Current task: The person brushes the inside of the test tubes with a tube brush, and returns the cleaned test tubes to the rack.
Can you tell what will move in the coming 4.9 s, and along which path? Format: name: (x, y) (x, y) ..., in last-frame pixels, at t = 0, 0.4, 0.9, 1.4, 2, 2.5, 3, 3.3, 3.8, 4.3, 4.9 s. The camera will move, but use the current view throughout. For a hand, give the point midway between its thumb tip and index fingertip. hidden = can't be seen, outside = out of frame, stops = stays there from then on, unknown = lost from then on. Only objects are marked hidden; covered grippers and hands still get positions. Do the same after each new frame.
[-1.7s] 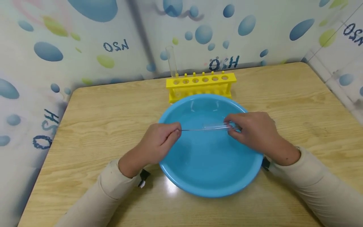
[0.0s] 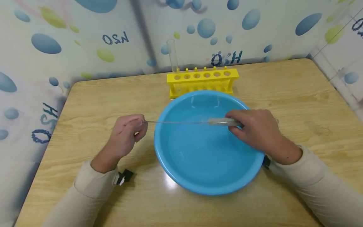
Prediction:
wire tube brush with tan bristles: (192, 122) (188, 122) (184, 121) (181, 121) (178, 121) (175, 121) (173, 120) (169, 122) (161, 124) (153, 124) (150, 126)
left hand: (135, 127) (130, 126) (125, 125) (121, 123) (118, 123) (115, 122) (112, 121) (106, 126) (96, 128) (87, 129) (81, 129)

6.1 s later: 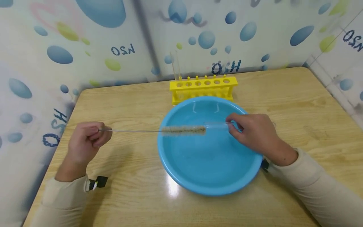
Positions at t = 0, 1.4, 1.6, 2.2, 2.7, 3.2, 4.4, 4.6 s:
wire tube brush with tan bristles: (150, 131) (199, 141) stops
clear glass test tube: (237, 125) (238, 126) (238, 124) (252, 72) (223, 55) (213, 68) (209, 71) (209, 72)
left hand: (89, 133) (160, 133) stops
right hand: (224, 124) (225, 124) (225, 124) (235, 78) (211, 63) (204, 74) (177, 65) (172, 65)

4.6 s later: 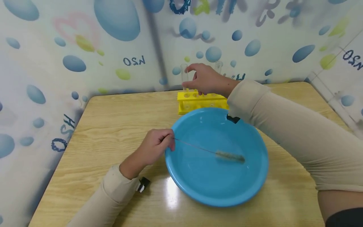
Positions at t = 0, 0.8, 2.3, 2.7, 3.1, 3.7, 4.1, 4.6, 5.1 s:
wire tube brush with tan bristles: (204, 149) (205, 149) (205, 147) (192, 142) (184, 135) (172, 123) (172, 121) (175, 121) (182, 125)
clear glass test tube: (185, 86) (191, 67) (250, 127) (251, 129) stops
left hand: (169, 141) (169, 141) (166, 137) (153, 132) (135, 123) (121, 118) (122, 117) (126, 118) (134, 121)
right hand: (181, 77) (185, 65) (225, 124) (224, 128) (224, 129) stops

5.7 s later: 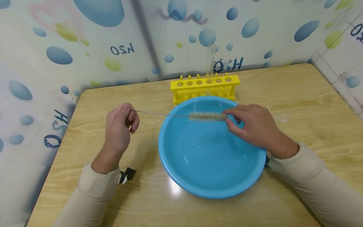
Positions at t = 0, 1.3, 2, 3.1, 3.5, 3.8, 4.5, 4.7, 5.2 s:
wire tube brush with tan bristles: (176, 115) (192, 117) (195, 118) (202, 120) (205, 120) (207, 121) (214, 120) (218, 121) (225, 120)
left hand: (126, 114) (147, 121) (147, 123) (157, 128) (162, 131) (162, 132) (169, 129) (175, 129) (181, 131)

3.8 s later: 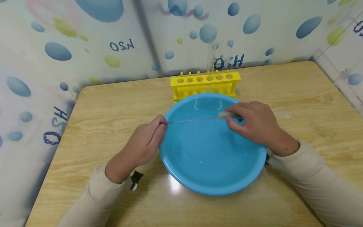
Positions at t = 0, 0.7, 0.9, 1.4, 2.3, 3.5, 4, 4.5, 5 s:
wire tube brush with tan bristles: (208, 119) (214, 118) (218, 118) (225, 118) (221, 118) (218, 118) stops
left hand: (162, 129) (169, 126) (175, 126) (181, 128) (175, 128) (170, 128) (172, 126) (174, 117) (175, 118)

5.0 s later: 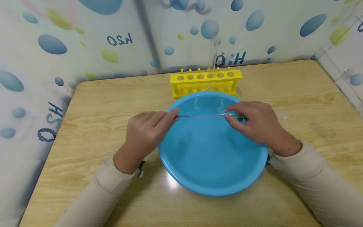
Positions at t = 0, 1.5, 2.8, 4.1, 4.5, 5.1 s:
left hand: (175, 117) (173, 127) (171, 133) (169, 128) (171, 126) (171, 130)

